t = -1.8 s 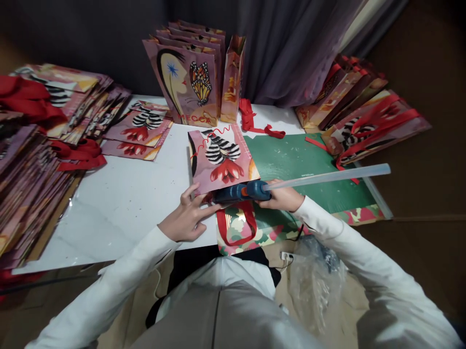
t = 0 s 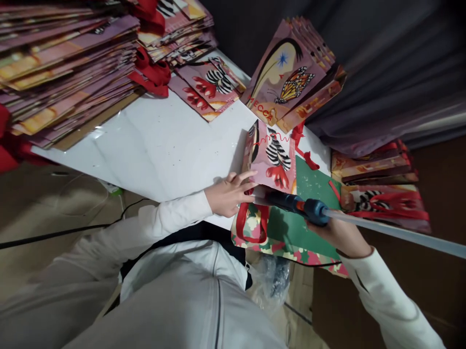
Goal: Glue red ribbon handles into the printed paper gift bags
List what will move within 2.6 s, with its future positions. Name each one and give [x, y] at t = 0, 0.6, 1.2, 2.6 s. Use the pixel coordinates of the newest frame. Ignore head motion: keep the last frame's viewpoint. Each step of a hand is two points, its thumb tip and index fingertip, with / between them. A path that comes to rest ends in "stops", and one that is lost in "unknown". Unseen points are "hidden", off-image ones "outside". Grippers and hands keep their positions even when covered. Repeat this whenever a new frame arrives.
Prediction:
blue hot glue gun: [302, 207] [295, 205] [314, 216] [334, 221]
left hand: [237, 205]/[252, 202] [239, 204]/[253, 199] [237, 203]/[252, 198] [250, 193]/[247, 194]
right hand: [308, 220]/[311, 219] [310, 218]/[310, 217] [312, 232]/[312, 225] [327, 234]/[330, 238]

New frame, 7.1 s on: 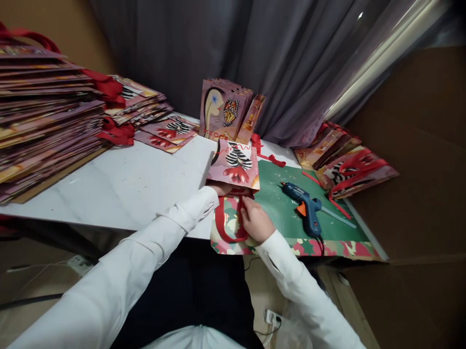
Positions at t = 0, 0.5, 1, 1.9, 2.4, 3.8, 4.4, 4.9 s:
right hand: [240, 210]/[238, 195] [241, 195]/[242, 187] [241, 197]/[243, 188] [244, 194]/[242, 195] [252, 203]/[244, 191] [243, 185]/[239, 184] [240, 190]/[235, 185] [250, 190]/[243, 185]

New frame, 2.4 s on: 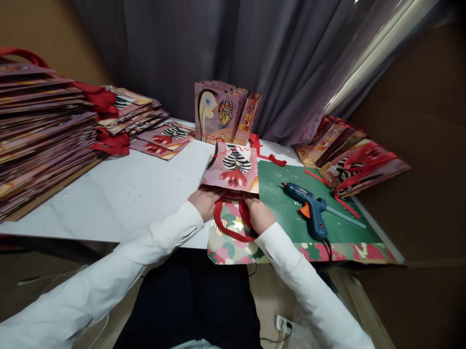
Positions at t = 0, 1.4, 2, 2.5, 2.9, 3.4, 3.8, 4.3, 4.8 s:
left hand: [215, 202]/[226, 190] [225, 186]/[231, 182] [223, 189]/[228, 189] [221, 193]/[224, 191] [211, 186]/[220, 187] [212, 185]/[218, 184] [206, 183]/[214, 185] [218, 186]/[224, 183] [225, 191]/[230, 187]
right hand: [252, 207]/[243, 195] [240, 190]/[237, 188] [237, 195]/[232, 190] [248, 194]/[240, 189] [251, 193]/[242, 183] [253, 192]/[245, 184] [258, 194]/[246, 185] [251, 193]/[242, 185] [240, 192]/[237, 187]

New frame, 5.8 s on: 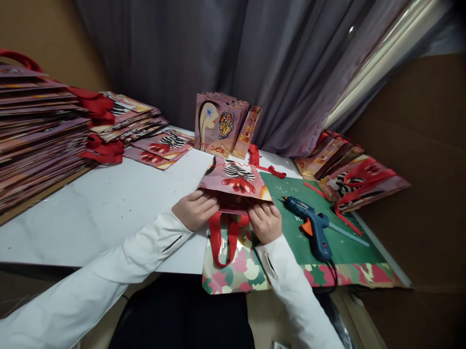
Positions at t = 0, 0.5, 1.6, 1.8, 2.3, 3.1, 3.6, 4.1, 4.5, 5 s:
left hand: [215, 207]/[218, 206] [217, 209]/[222, 206] [217, 214]/[225, 210] [221, 213]/[226, 211] [222, 209]/[223, 210] [209, 206]/[217, 204] [208, 205]/[216, 202] [211, 204]/[218, 203] [212, 204]/[216, 205] [229, 210]/[232, 209]
right hand: [252, 210]/[247, 211] [247, 213]/[236, 207] [232, 219]/[233, 213] [236, 215]/[232, 211] [238, 215]/[233, 211] [253, 214]/[245, 206] [251, 215]/[244, 205] [252, 212]/[245, 201] [250, 212]/[244, 207] [237, 212]/[234, 211]

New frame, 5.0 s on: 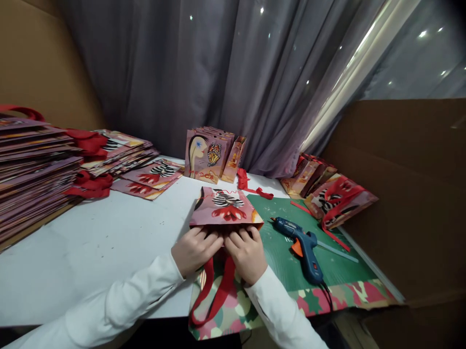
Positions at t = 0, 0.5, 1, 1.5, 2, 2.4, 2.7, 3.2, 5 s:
pink printed paper gift bag: [226, 209] [224, 209] [226, 212] [234, 199] [222, 221] [213, 222] [203, 216] [202, 209] [207, 194]
red ribbon strip: [262, 193] [262, 193] [262, 193] [262, 193] [262, 193] [262, 193] [255, 191] [255, 172] [229, 237]
left hand: [218, 239]/[221, 236] [214, 242]/[214, 240] [195, 242]/[203, 241] [212, 206]/[232, 200] [215, 225]/[224, 215] [203, 216]/[208, 186] [202, 196]/[203, 183] [202, 186]/[202, 175] [204, 218]/[204, 224]
right hand: [226, 240]/[223, 239] [237, 241]/[232, 236] [245, 243]/[237, 235] [250, 239]/[243, 219] [201, 254]/[198, 248] [268, 198]/[261, 205] [257, 185]/[259, 186] [260, 155]/[259, 163] [201, 229]/[200, 240]

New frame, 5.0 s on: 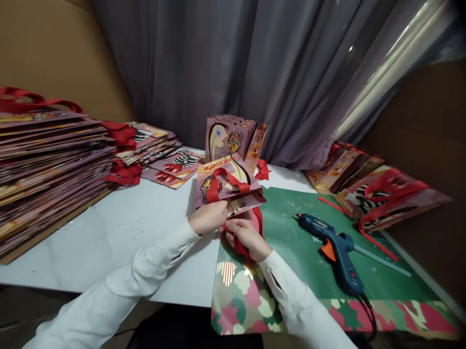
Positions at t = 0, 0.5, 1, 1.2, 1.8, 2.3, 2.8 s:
right hand: [222, 220]/[221, 232] [224, 221]/[222, 233] [227, 217]/[229, 231] [228, 217]/[229, 230] [229, 218]/[231, 223] [228, 218]/[227, 227] [227, 218]/[227, 234]

